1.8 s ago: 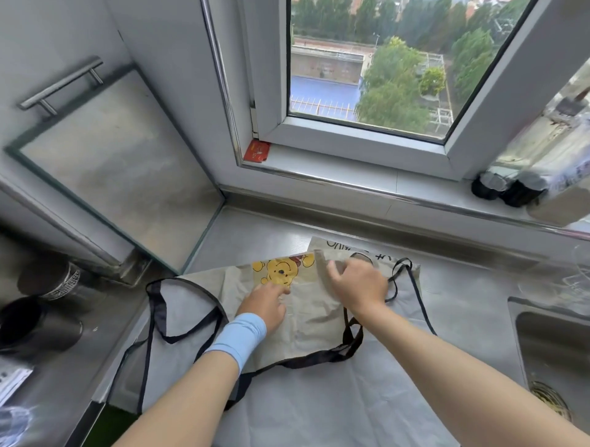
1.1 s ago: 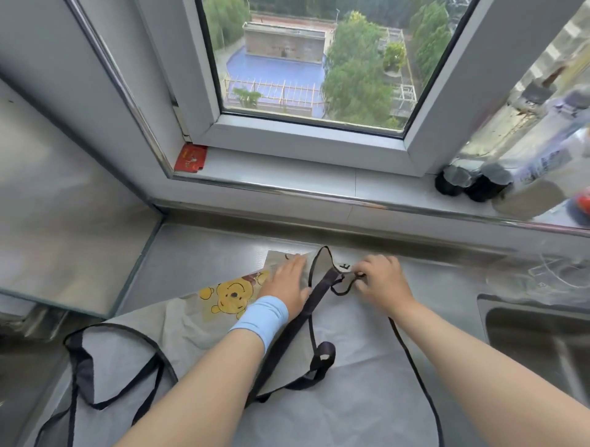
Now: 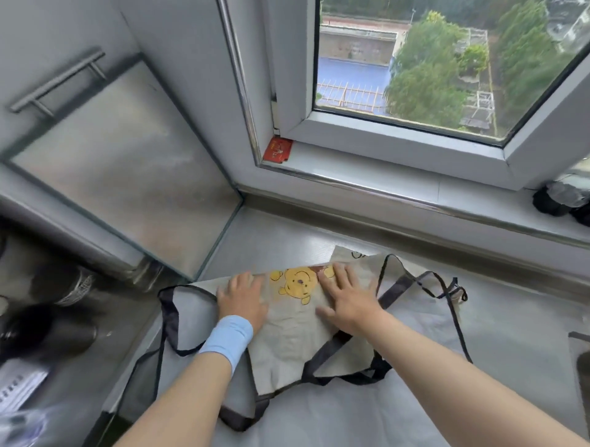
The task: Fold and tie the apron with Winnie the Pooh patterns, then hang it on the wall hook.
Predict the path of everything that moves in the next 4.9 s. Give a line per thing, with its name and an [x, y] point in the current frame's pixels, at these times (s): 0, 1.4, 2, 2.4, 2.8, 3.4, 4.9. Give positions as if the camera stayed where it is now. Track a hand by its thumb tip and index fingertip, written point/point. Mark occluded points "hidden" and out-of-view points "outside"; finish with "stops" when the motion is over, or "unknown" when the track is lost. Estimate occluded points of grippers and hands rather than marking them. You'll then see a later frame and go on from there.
beige Winnie the Pooh apron with black straps: [309, 373] [320, 370] [307, 421] [365, 400] [384, 374] [364, 376] [329, 336]
left hand: [264, 297]/[261, 276] outside outside/[187, 438] outside/[367, 403] [330, 401]/[329, 363] [289, 381]/[294, 369] [274, 277]/[278, 259]
right hand: [317, 305]/[318, 270] [264, 444]/[251, 417] outside/[254, 433] [345, 380]/[353, 383] [401, 378]/[404, 359] [338, 366]/[345, 363] [299, 236]/[307, 215]

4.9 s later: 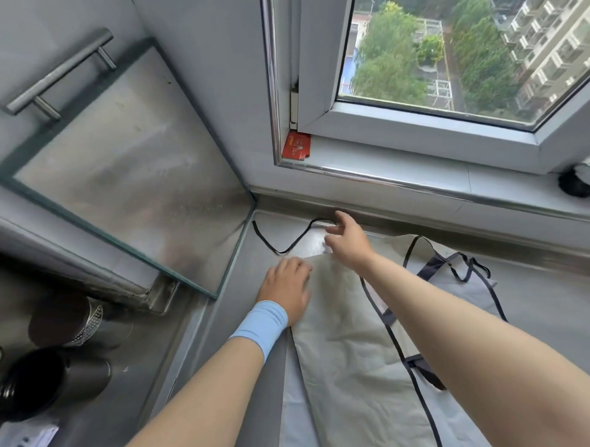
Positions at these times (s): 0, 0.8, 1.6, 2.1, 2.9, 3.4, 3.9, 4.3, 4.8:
beige Winnie the Pooh apron with black straps: [378, 341] [387, 352] [431, 379] [405, 408] [355, 389] [356, 375] [347, 357] [345, 344] [342, 337]
left hand: [310, 284]/[310, 263] [330, 311]/[322, 273] [497, 339]/[472, 331] [385, 360]/[376, 363] [308, 333]/[310, 314] [298, 294]/[301, 289] [243, 328]/[244, 350] [309, 269]/[307, 241] [296, 256]/[297, 265]
right hand: [330, 237]/[333, 214] [405, 301]/[398, 278] [519, 358]/[505, 350] [413, 373]/[389, 363] [361, 306]/[352, 280] [312, 292]/[294, 292] [328, 257]/[305, 242] [323, 263]/[308, 263] [326, 257]/[315, 241]

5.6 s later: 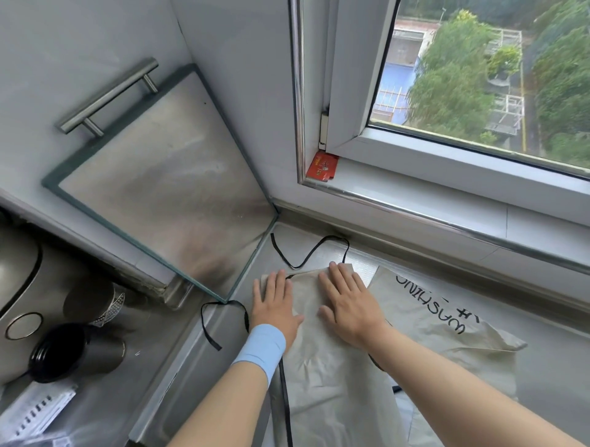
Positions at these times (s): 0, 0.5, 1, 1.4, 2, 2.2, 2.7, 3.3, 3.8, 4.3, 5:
beige Winnie the Pooh apron with black straps: [330, 359] [333, 366] [332, 401] [331, 414] [335, 432] [329, 431] outside [320, 391] [320, 376] [308, 381] [311, 385]
left hand: [299, 310]/[289, 274] [308, 330]/[301, 294] [303, 402]/[299, 357] outside/[312, 438] outside outside outside [276, 351]/[272, 345] [313, 370]/[301, 334] [305, 397]/[282, 355] outside/[288, 398]
right hand: [322, 307]/[326, 279] [325, 311]/[332, 286] [343, 384]/[348, 348] outside outside outside outside [340, 337]/[340, 331] [338, 319]/[340, 302] [326, 387]/[331, 347] outside/[333, 398]

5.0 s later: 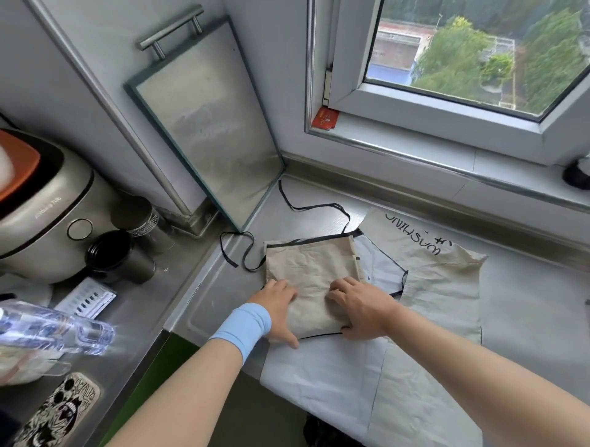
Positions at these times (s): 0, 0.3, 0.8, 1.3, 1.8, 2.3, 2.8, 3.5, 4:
beige Winnie the Pooh apron with black straps: [313, 286] [315, 279] [323, 285] [316, 278] [320, 280] [319, 280] [318, 276] [317, 272] [315, 269]
left hand: [297, 343]/[294, 297] [295, 341]/[296, 301] [294, 285]/[289, 287] [282, 266]/[286, 251] [310, 282]/[309, 265] [293, 286]/[306, 282] [307, 302]/[295, 284] [288, 272]/[285, 270] [304, 298]/[302, 294]
right hand: [347, 333]/[331, 298] [347, 311]/[339, 300] [351, 278]/[346, 269] [336, 257]/[343, 250] [329, 280]/[329, 254] [335, 273]/[337, 254] [347, 296]/[346, 286] [337, 266]/[348, 267] [351, 287]/[345, 273]

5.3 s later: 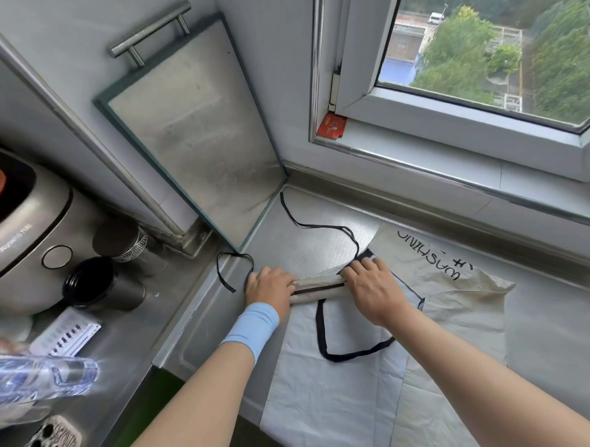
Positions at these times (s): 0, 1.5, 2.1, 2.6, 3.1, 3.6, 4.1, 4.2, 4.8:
beige Winnie the Pooh apron with black straps: [316, 288] [293, 259] [239, 222] [235, 180] [240, 161] [229, 157] [243, 145] [237, 144] [242, 159]
left hand: [291, 277]/[296, 276] [267, 268]/[288, 256] [233, 247]/[253, 230] [239, 181]/[249, 185] [250, 167]/[257, 151] [249, 172]/[262, 170] [262, 186]/[260, 156] [258, 188]/[256, 149] [249, 187]/[247, 137]
right hand: [352, 277]/[349, 279] [314, 253]/[309, 254] [274, 220]/[250, 174] [268, 153]/[253, 121] [261, 146]/[256, 157] [246, 150]/[232, 164] [226, 114]/[248, 140] [220, 118]/[241, 145] [256, 177]/[280, 193]

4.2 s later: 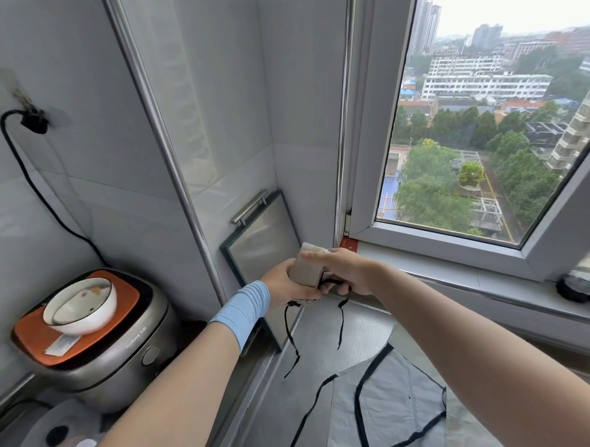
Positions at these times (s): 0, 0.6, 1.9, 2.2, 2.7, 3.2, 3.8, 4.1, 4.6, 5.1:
beige Winnie the Pooh apron with black straps: [307, 270] [306, 278] [295, 272] [310, 306] [319, 309] [300, 308] [331, 317] [331, 336] [348, 383] [360, 393]
left hand: [323, 296]/[314, 271] [312, 295]/[307, 263] [287, 256]/[297, 272] [312, 284]/[313, 301] [313, 285]/[323, 291] [295, 291]/[298, 302] [325, 305]/[333, 294] [327, 324]/[331, 323] [339, 359]/[342, 365] [354, 365]/[358, 373]
right hand: [301, 258]/[307, 270] [317, 289]/[331, 299] [305, 314]/[297, 322] [339, 305]/[335, 308] [331, 276]/[334, 287] [317, 289]/[319, 297] [336, 291]/[328, 320] [331, 323]/[330, 323] [344, 370]/[337, 362] [361, 369]/[359, 368]

